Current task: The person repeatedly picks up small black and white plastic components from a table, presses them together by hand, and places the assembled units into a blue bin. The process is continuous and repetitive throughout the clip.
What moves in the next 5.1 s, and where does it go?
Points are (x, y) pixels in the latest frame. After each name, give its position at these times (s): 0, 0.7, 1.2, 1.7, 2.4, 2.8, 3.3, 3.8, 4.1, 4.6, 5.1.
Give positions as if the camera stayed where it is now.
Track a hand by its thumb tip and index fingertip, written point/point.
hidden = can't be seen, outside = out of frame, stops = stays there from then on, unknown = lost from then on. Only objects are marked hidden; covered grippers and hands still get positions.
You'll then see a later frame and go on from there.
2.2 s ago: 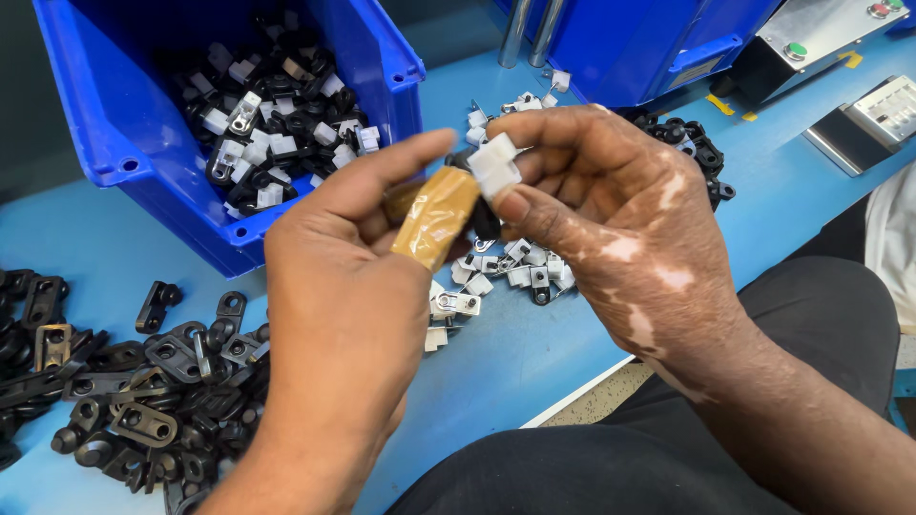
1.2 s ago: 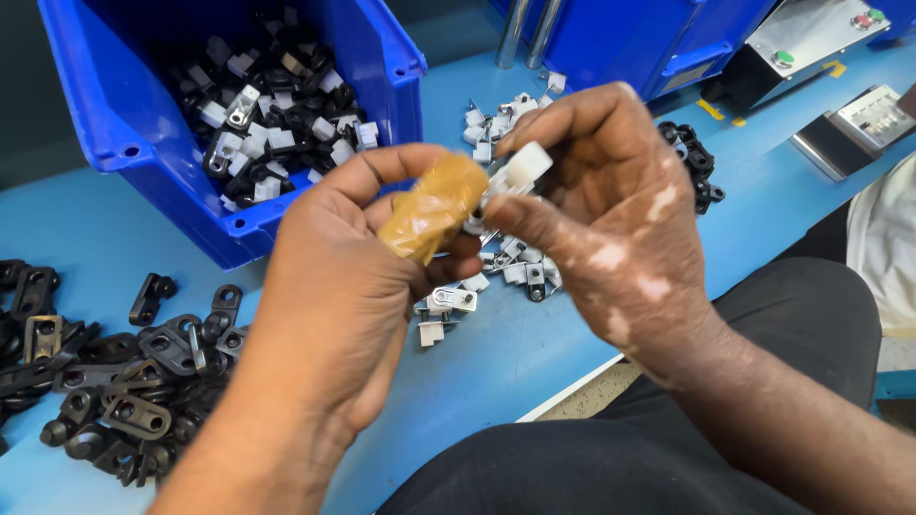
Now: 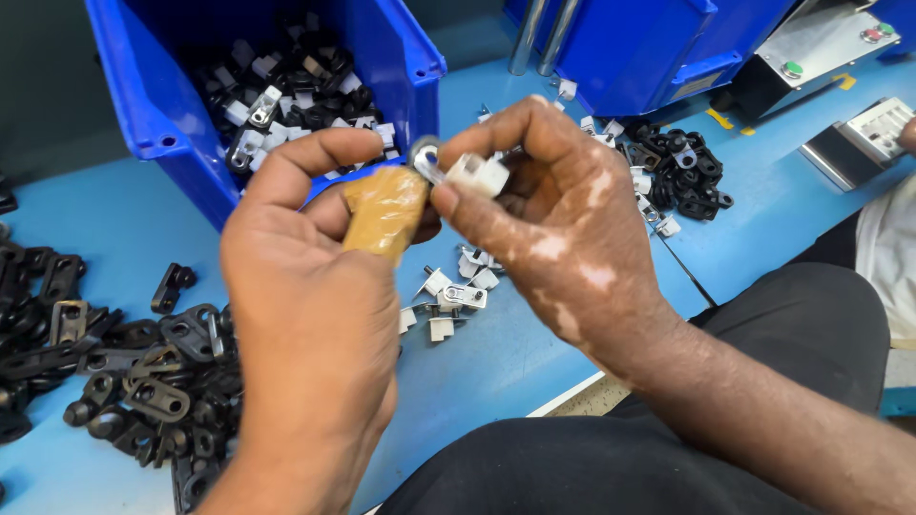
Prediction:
white plastic block with metal tab: (474, 175) (479, 183) (468, 260) hidden hidden hidden hidden hidden hidden hidden hidden
black oval plastic link: (425, 154) (462, 167) (451, 260) hidden hidden hidden hidden hidden hidden hidden hidden
white plastic block with metal tab: hidden hidden hidden hidden (451, 200) (475, 170) (483, 154) (505, 114) (503, 104) (564, 139) (568, 128)
black oval plastic link: hidden hidden hidden hidden (423, 211) (482, 213) (448, 187) (461, 155) (472, 130) (515, 175) (519, 159)
left hand: (410, 172)/(379, 142) (426, 169)/(424, 138) (421, 243)/(434, 240) (323, 284)/(320, 263) (393, 215)/(419, 215) (440, 222)/(437, 177) (425, 169)/(447, 145) (468, 174)/(464, 115) (452, 184)/(445, 91) (488, 161)/(485, 117) (502, 162)/(492, 116)
right hand: (435, 195)/(448, 154) (451, 240)/(505, 156) (447, 310)/(455, 210) (425, 278)/(430, 243) (460, 224)/(453, 190) (485, 189)/(473, 156) (492, 175)/(484, 136) (504, 139)/(490, 90) (503, 146)/(502, 79) (556, 174)/(584, 101) (545, 159)/(581, 90)

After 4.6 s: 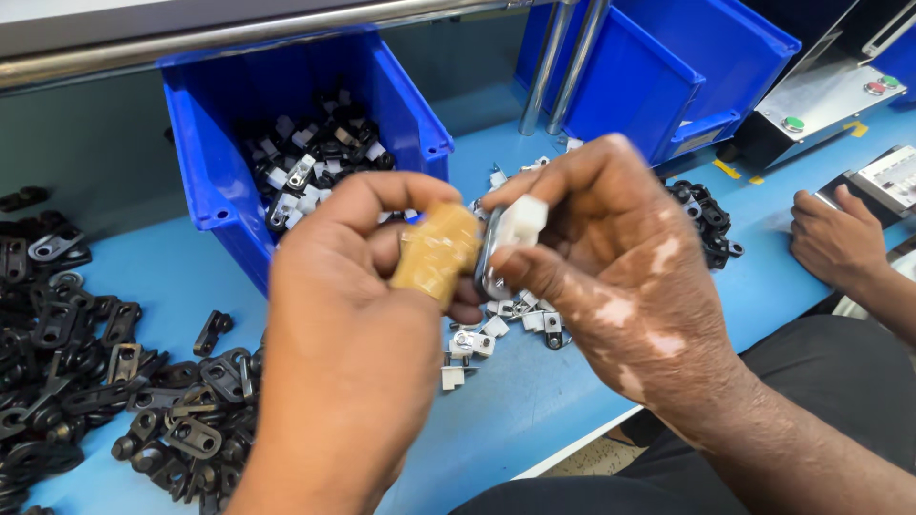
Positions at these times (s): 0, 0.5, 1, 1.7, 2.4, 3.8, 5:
white plastic block with metal tab: (517, 229) (521, 220) (555, 214) (491, 229) (456, 293) (445, 456) hidden
black oval plastic link: (484, 255) (488, 241) (493, 227) (443, 226) (427, 294) (428, 461) hidden
left hand: (465, 242)/(462, 207) (476, 242)/(468, 205) (446, 227)/(429, 205) (421, 248)/(401, 221) (407, 253)/(399, 192) (352, 388)/(354, 381) (300, 408)/(308, 345)
right hand: (508, 259)/(534, 197) (500, 247)/(534, 188) (507, 233)/(520, 218) (457, 246)/(465, 208) (453, 333)/(466, 273) (429, 469)/(429, 394) (422, 392)/(404, 377)

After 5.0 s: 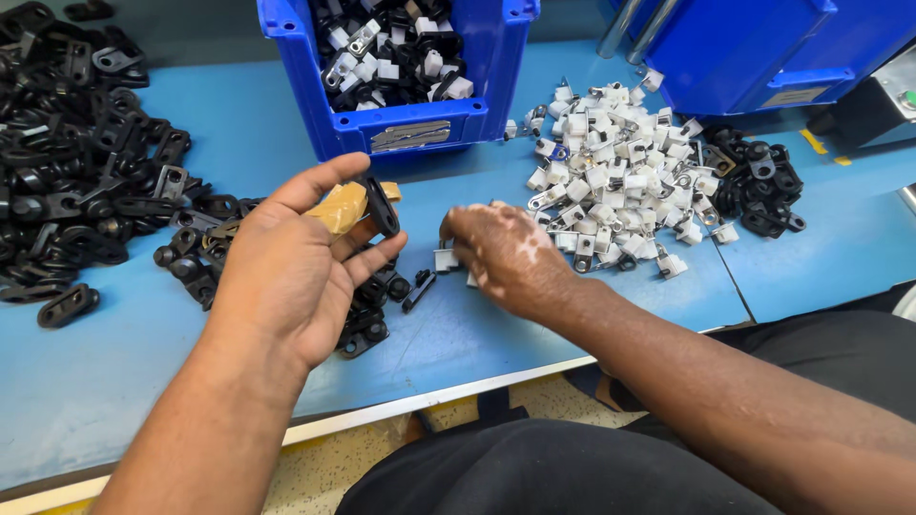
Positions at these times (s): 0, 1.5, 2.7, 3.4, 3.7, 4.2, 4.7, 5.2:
white plastic block with metal tab: hidden (457, 98) (527, 28) (594, 16) (559, 24) (513, 111) (531, 102) outside
black oval plastic link: (381, 205) (457, 145) (487, 56) (533, 22) outside (513, 85) (532, 67) outside
left hand: (348, 221)/(363, 167) (425, 158)/(422, 95) (468, 47)/(468, 7) outside outside (489, 78)/(486, 50) (488, 114)/(484, 27) (422, 248)/(406, 222)
right hand: (455, 256)/(440, 240) (443, 120)/(447, 85) (516, 56)/(564, 16) (544, 6)/(563, 10) (526, 48)/(550, 13) (479, 140)/(535, 66) (496, 143)/(560, 82) (495, 139)/(507, 80)

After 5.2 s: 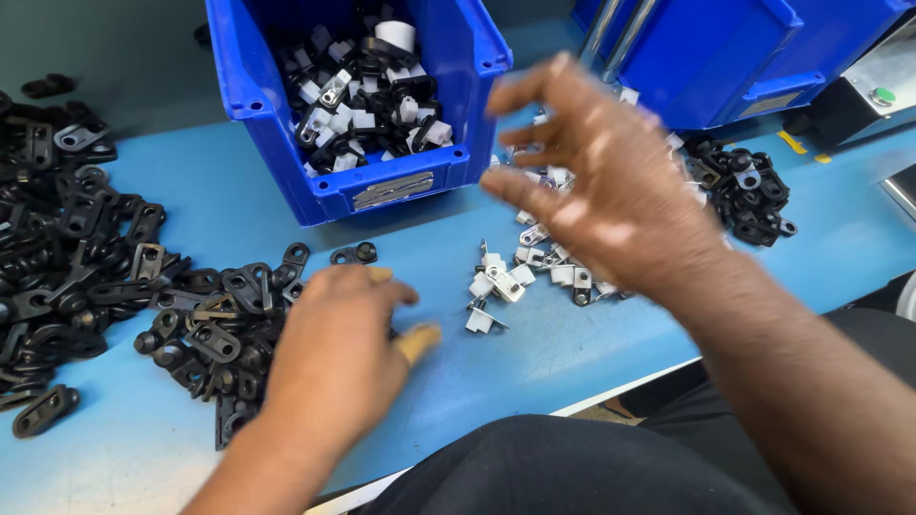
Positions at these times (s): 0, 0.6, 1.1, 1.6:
black oval plastic link: hidden (416, 268) (389, 271) (441, 266)
white plastic block with metal tab: (479, 320) (479, 320) (421, 320) (457, 247)
left hand: (419, 320)/(400, 293) (387, 291)/(411, 242) (363, 281)/(375, 230) (406, 256)/(432, 239)
right hand: (485, 212)/(492, 152) (478, 280)/(476, 278) (425, 338)/(430, 301) (462, 263)/(456, 236)

